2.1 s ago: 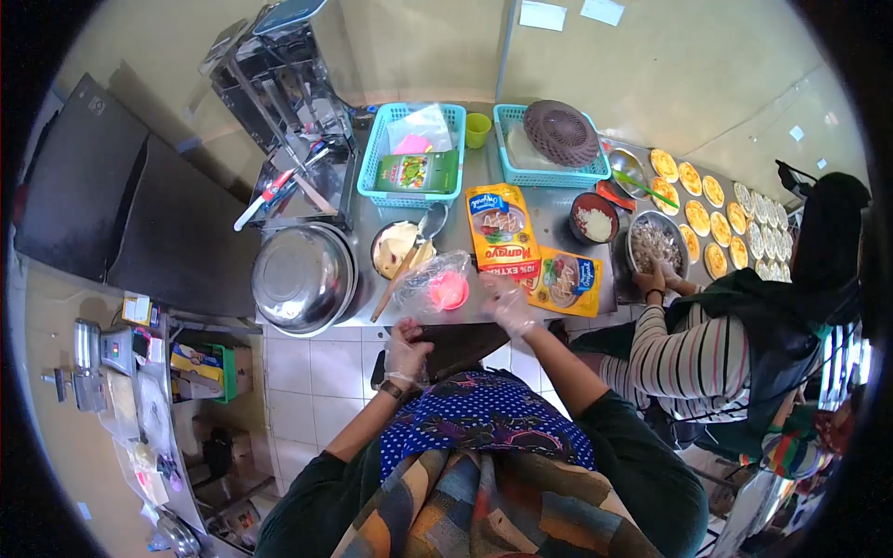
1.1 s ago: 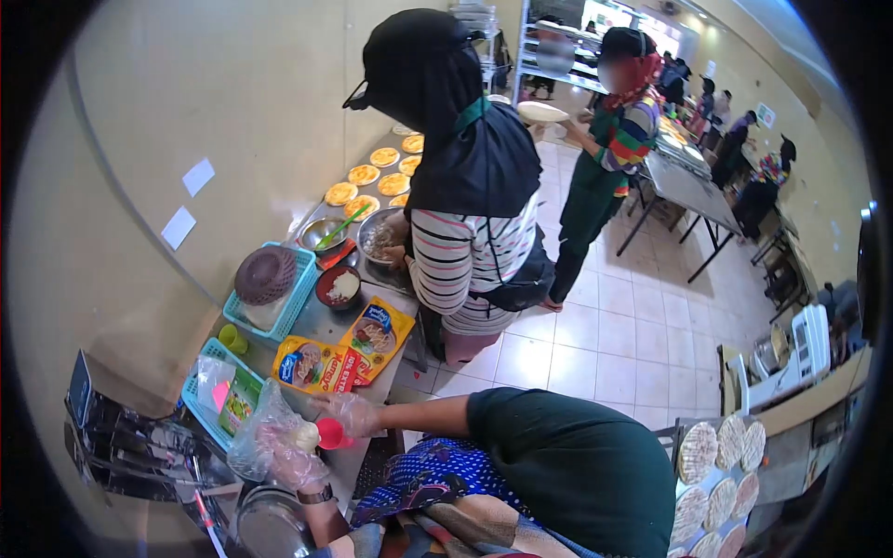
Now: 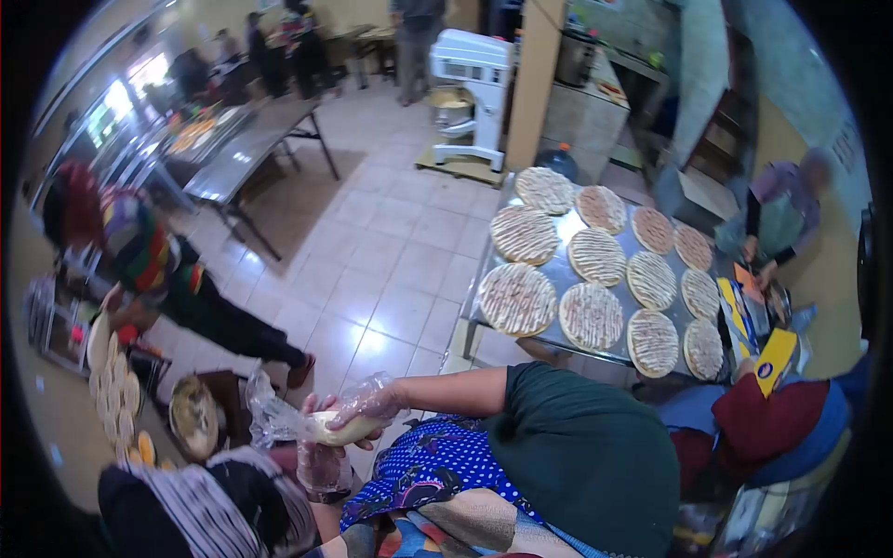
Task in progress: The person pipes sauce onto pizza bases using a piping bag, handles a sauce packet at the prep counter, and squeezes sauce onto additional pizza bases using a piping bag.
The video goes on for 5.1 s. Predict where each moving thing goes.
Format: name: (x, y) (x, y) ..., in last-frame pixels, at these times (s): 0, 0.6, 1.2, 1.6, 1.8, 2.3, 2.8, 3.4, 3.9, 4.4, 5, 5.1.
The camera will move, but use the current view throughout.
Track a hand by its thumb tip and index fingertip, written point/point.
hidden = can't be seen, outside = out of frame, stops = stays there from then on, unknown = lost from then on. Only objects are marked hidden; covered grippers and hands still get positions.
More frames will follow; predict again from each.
clear plastic piping bag of mayonnaise: (318, 423) (322, 210) (411, 89) (479, 75) (513, 75) (576, 112) (630, 155) (636, 194) (628, 185) (622, 191) (630, 214) (629, 214)
left hand: (301, 440)/(315, 405) (317, 180)/(323, 185) (418, 80)/(419, 87) (487, 71)/(485, 78) (521, 70)/(517, 76) (581, 104)/(578, 110) (627, 135)/(631, 140) (638, 176)/(644, 184) (635, 170)/(639, 177) (628, 169)/(631, 179) stops
right hand: (332, 423)/(339, 446) (334, 243)/(329, 232) (646, 241)/(647, 247) (599, 131)/(598, 132) (569, 101)/(580, 105) (554, 105)/(581, 108) (605, 141)/(620, 154) (622, 178)/(627, 189) (623, 175)/(628, 188) (618, 186)/(622, 199) (619, 206)/(621, 224) (616, 206)/(618, 225)

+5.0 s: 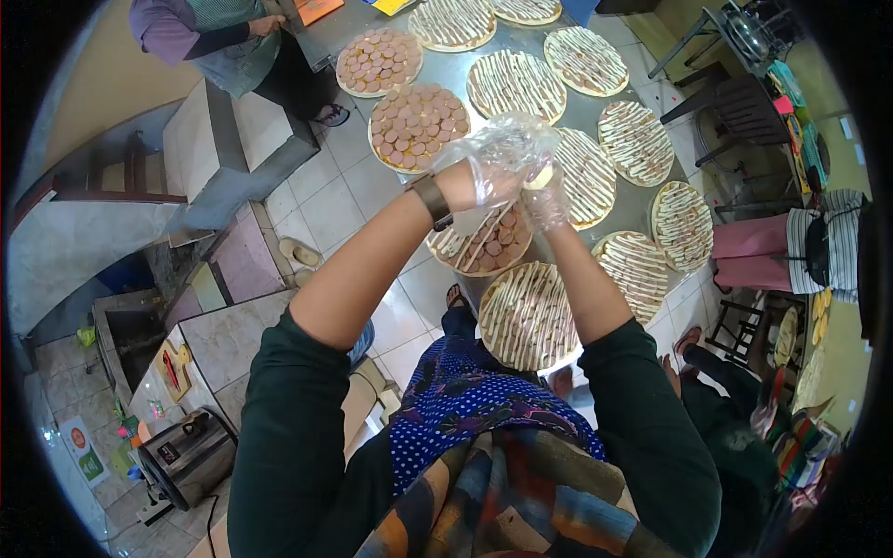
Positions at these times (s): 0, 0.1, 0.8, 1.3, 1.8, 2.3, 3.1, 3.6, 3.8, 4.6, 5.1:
clear plastic piping bag of mayonnaise: (519, 156) (520, 158) (528, 169) (546, 171) (546, 200) (500, 113) (382, 8) (393, 17) (394, 14) (403, 37) (412, 39)
left hand: (517, 185)/(533, 167) (519, 188)/(537, 168) (538, 206)/(556, 183) (549, 210)/(564, 192) (561, 215)/(570, 202) (532, 139)/(543, 132) outside/(383, 7) (376, 13)/(389, 16) (381, 19)/(394, 21) (388, 29)/(403, 28) (387, 28)/(403, 25)
right hand: (501, 187)/(519, 169) (499, 193)/(519, 174) (511, 199)/(520, 178) (518, 213)/(525, 186) (517, 218)/(531, 201) (496, 222)/(529, 134) (362, 53)/(377, 34) (388, 46)/(394, 44) (380, 32)/(400, 27) (397, 63)/(407, 58) (413, 65)/(419, 61)

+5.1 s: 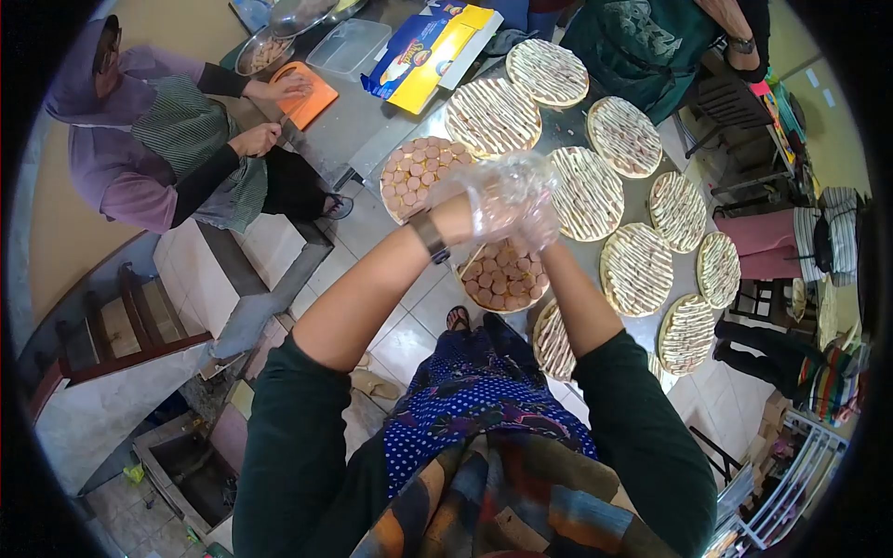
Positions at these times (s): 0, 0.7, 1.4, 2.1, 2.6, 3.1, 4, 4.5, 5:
clear plastic piping bag of mayonnaise: (513, 190) (495, 229) (529, 213) (516, 249) (531, 238) (549, 224) (565, 230) (572, 232) (565, 229)
left hand: (522, 211)/(530, 197) (511, 241)/(531, 219) (534, 238)/(552, 223) (541, 253)/(558, 235) (550, 258)/(569, 240) (565, 251)/(581, 235) (582, 257)/(595, 236) (586, 254)/(597, 239) (589, 232)/(599, 224)
right hand: (501, 206)/(499, 195) (477, 255)/(479, 241) (515, 220)/(514, 201) (493, 269)/(495, 248) (514, 252)/(515, 229) (528, 242)/(533, 218) (545, 250)/(546, 229) (557, 243)/(559, 219) (549, 271)/(551, 245)

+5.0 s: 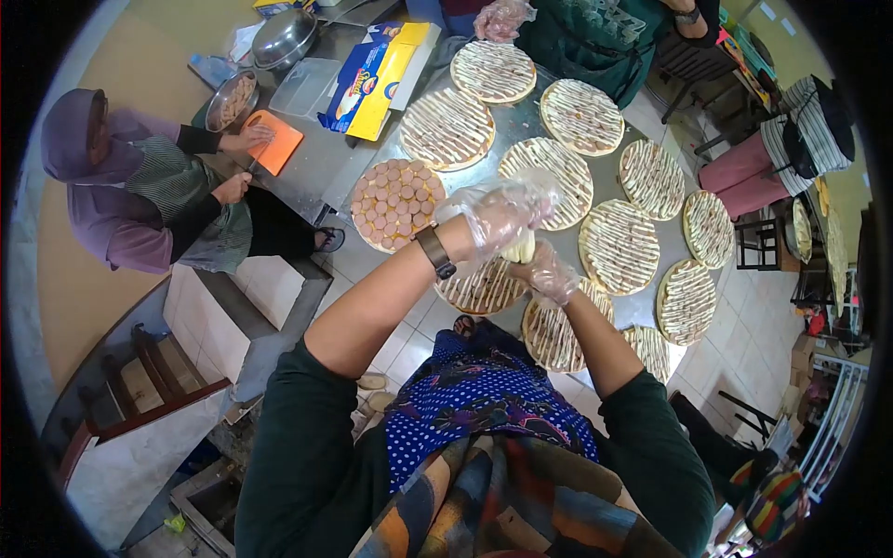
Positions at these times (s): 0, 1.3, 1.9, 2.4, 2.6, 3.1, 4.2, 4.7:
clear plastic piping bag of mayonnaise: (518, 223) (351, 101) (353, 103) (352, 112) (345, 131) (348, 134) (367, 126) (373, 135)
left hand: (535, 221)/(548, 211) (341, 92)/(353, 94) (338, 96)/(352, 91) (333, 99)/(350, 91) (332, 114)/(350, 107) (333, 124)/(352, 106) (351, 132)/(368, 114) (355, 140)/(373, 119)
right hand: (513, 267)/(513, 241) (339, 144)/(350, 125) (355, 127)/(364, 115) (358, 133)/(363, 127) (344, 161)/(351, 154) (352, 161)/(358, 153) (367, 153)/(372, 149) (379, 161)/(382, 154)

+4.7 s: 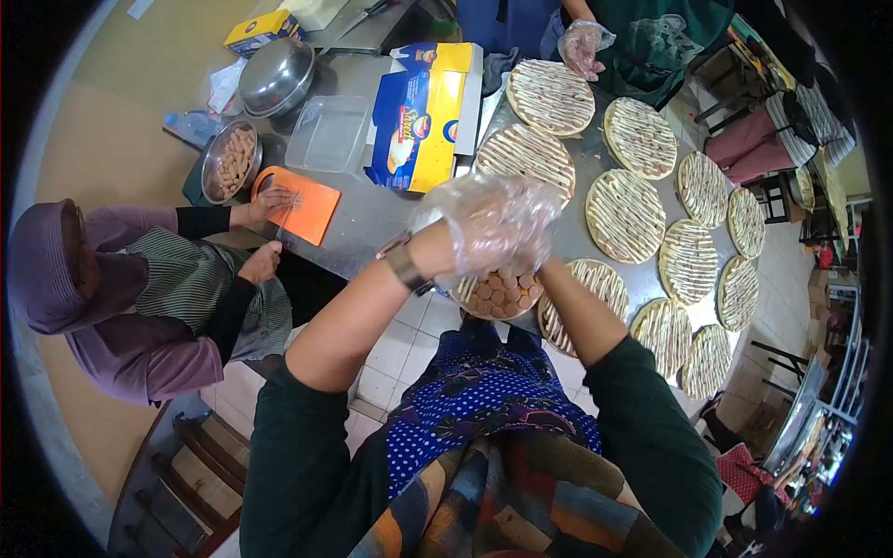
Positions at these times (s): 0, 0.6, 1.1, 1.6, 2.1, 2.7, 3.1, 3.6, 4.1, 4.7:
clear plastic piping bag of mayonnaise: (500, 216) (489, 241) (497, 243) (511, 232) (522, 218) (528, 222) (540, 218) (544, 234) (547, 236) (554, 209)
left hand: (519, 246)/(538, 217) (520, 251)/(534, 229) (523, 252)/(541, 231) (529, 251)/(557, 233) (552, 239)/(572, 218) (567, 246)/(585, 225) (575, 241)/(595, 217) (579, 250)/(597, 232) (569, 252)/(599, 238) (580, 236)/(602, 221)
right hand: (489, 234)/(486, 223) (481, 267)/(483, 244) (491, 259)/(490, 237) (502, 245)/(499, 238) (514, 232)/(510, 218) (525, 232)/(519, 223) (533, 229)/(527, 221) (539, 248)/(538, 239) (543, 259)/(547, 244) (546, 241)/(548, 232)

